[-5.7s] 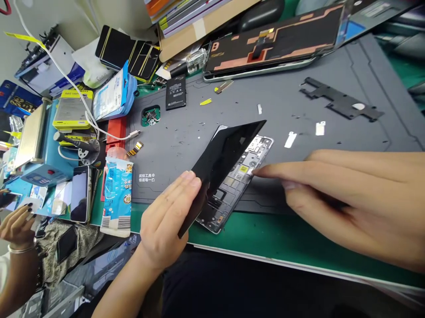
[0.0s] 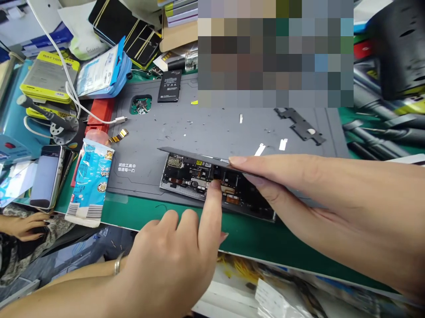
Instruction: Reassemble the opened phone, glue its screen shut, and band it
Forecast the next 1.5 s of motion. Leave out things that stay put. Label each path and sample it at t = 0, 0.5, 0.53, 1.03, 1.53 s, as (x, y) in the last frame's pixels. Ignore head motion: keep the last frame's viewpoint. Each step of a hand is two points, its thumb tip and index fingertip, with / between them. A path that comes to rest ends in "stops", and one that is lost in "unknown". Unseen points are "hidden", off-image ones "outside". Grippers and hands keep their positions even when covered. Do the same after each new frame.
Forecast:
left hand: (215, 230)/(213, 187) (216, 224)/(210, 184) stops
right hand: (262, 178)/(231, 169) (261, 179)/(228, 170) (262, 179)/(228, 171) (269, 184)/(230, 173) (266, 187)/(230, 175)

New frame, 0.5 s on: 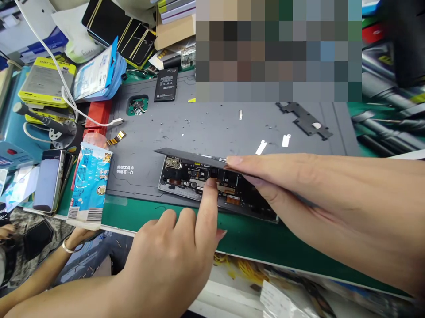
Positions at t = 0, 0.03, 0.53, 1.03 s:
right hand: (260, 180)/(226, 171) (261, 180)/(226, 171) (268, 185)/(228, 173) (266, 187)/(228, 175)

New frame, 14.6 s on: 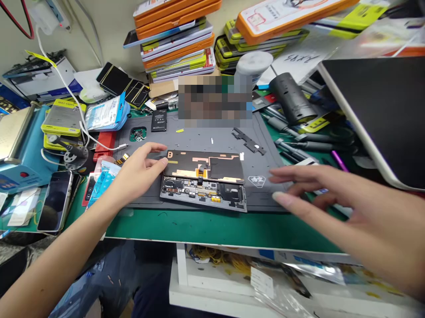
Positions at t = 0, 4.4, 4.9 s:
left hand: (166, 161)/(165, 151) (192, 204)/(200, 184) (190, 206)/(201, 185)

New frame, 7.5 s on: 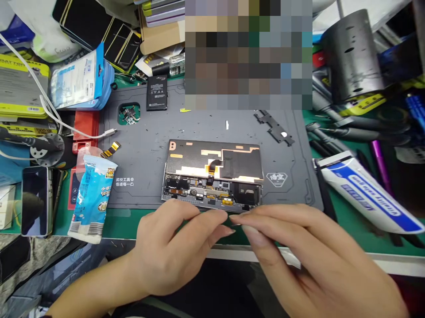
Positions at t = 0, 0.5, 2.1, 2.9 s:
small silver metal connector plate: (234, 219) (230, 228) (213, 219) (150, 194)
left hand: (220, 227)/(219, 216) (206, 237)/(218, 228) (170, 210)/(194, 210) (145, 188)/(147, 199)
right hand: (247, 227)/(228, 222) (238, 224)/(233, 222) (304, 137)/(296, 132) (296, 189)/(267, 171)

